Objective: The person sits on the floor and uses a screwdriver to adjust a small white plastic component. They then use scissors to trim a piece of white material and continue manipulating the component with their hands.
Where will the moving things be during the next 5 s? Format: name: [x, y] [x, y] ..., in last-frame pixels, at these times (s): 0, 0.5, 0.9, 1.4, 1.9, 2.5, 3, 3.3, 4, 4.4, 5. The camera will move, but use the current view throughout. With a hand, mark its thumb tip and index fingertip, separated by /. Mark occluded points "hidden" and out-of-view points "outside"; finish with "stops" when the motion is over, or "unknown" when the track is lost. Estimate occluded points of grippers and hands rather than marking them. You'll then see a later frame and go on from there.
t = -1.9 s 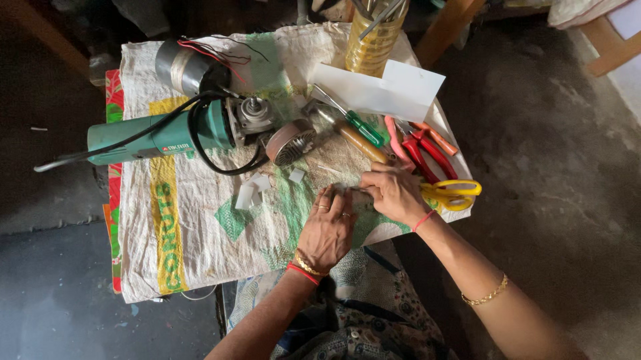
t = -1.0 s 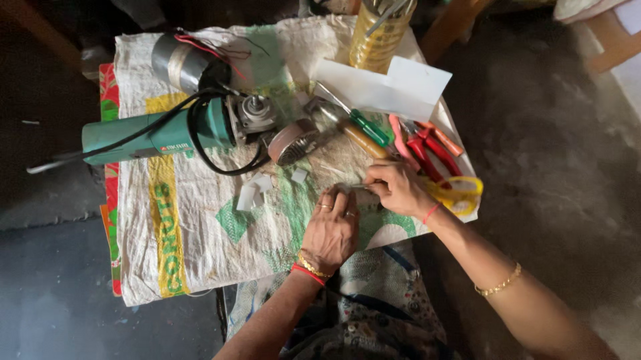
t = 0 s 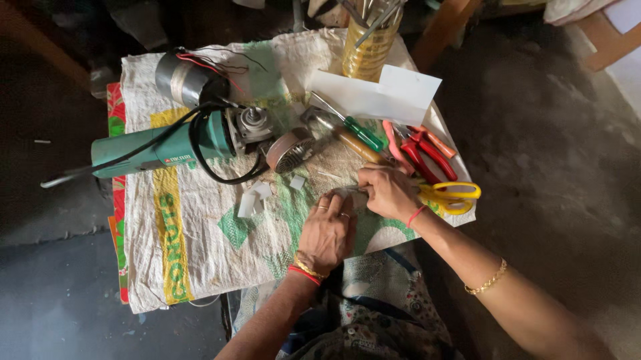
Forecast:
small white plastic piece: [353, 193] [352, 200] [350, 200] [350, 200] [349, 200] [349, 198] [344, 192] [341, 189] [334, 182] [335, 185] [333, 190]
yellow-handled scissors: [439, 195] [439, 195] [439, 195] [439, 195] [439, 195] [439, 195] [435, 206] [430, 206] stops
left hand: [350, 220]/[348, 204] [336, 221]/[335, 173] [331, 216]/[323, 167] [335, 215]/[325, 171] [335, 214]/[326, 170] [336, 215]/[329, 173] [341, 207]/[331, 180] [336, 202]/[330, 191] [323, 190]/[325, 174] [328, 189]/[326, 182] [329, 189]/[329, 184]
right hand: [369, 187]/[367, 186] [375, 193]/[361, 190] [376, 193]/[367, 193] [372, 192]/[366, 192] [373, 194]/[365, 194] [371, 194]/[364, 192] [368, 184]/[360, 180] [361, 189]/[348, 173] [345, 188]/[342, 178] [350, 192]/[339, 177] [348, 195]/[347, 187]

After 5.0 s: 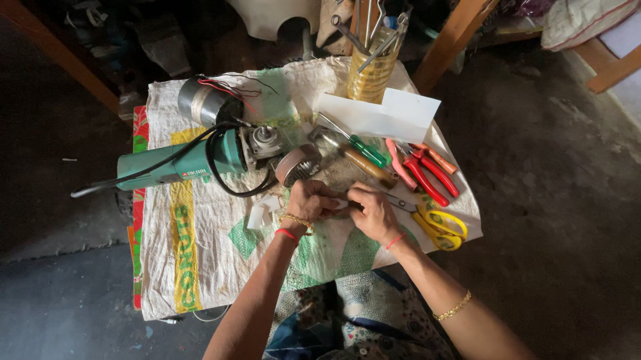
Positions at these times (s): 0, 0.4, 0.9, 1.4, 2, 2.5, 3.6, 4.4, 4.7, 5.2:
left hand: [337, 202]/[336, 197] [336, 201]/[339, 197] [341, 210]/[338, 198] [337, 207]/[334, 201] [339, 211]/[333, 206] [340, 209]/[335, 203] [337, 199]/[345, 187] [336, 201]/[336, 196] stops
right hand: [354, 207]/[353, 200] [355, 204]/[353, 200] [351, 202]/[350, 199] [353, 204]/[351, 199] [349, 209]/[348, 203] [357, 208]/[351, 201] [362, 196]/[358, 186] [353, 202]/[351, 199] [352, 202]/[351, 199] [352, 208]/[353, 200]

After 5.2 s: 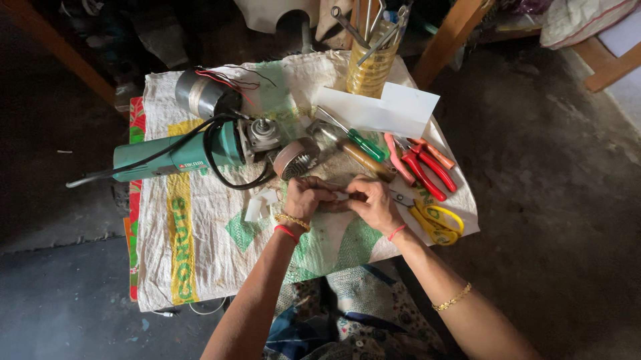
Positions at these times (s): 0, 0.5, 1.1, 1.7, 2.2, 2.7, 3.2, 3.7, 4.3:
small white plastic piece: [340, 195] [340, 191] [333, 185] [327, 178] [320, 180] [323, 179] [326, 178] [332, 179] [348, 173]
left hand: [329, 195]/[333, 190] [336, 196]/[337, 190] [334, 199]/[336, 190] [331, 144]/[320, 140] [336, 156]/[329, 146] [335, 152]/[329, 148] [331, 148]/[326, 147] [343, 151]/[326, 152] [349, 171]/[339, 161]
right hand: [349, 202]/[349, 193] [342, 199]/[346, 194] [353, 199]/[348, 192] [334, 176]/[337, 184] [330, 183]/[330, 184] [325, 179]/[331, 183] [320, 183]/[327, 180] [323, 179]/[333, 179] [338, 182]/[346, 139]

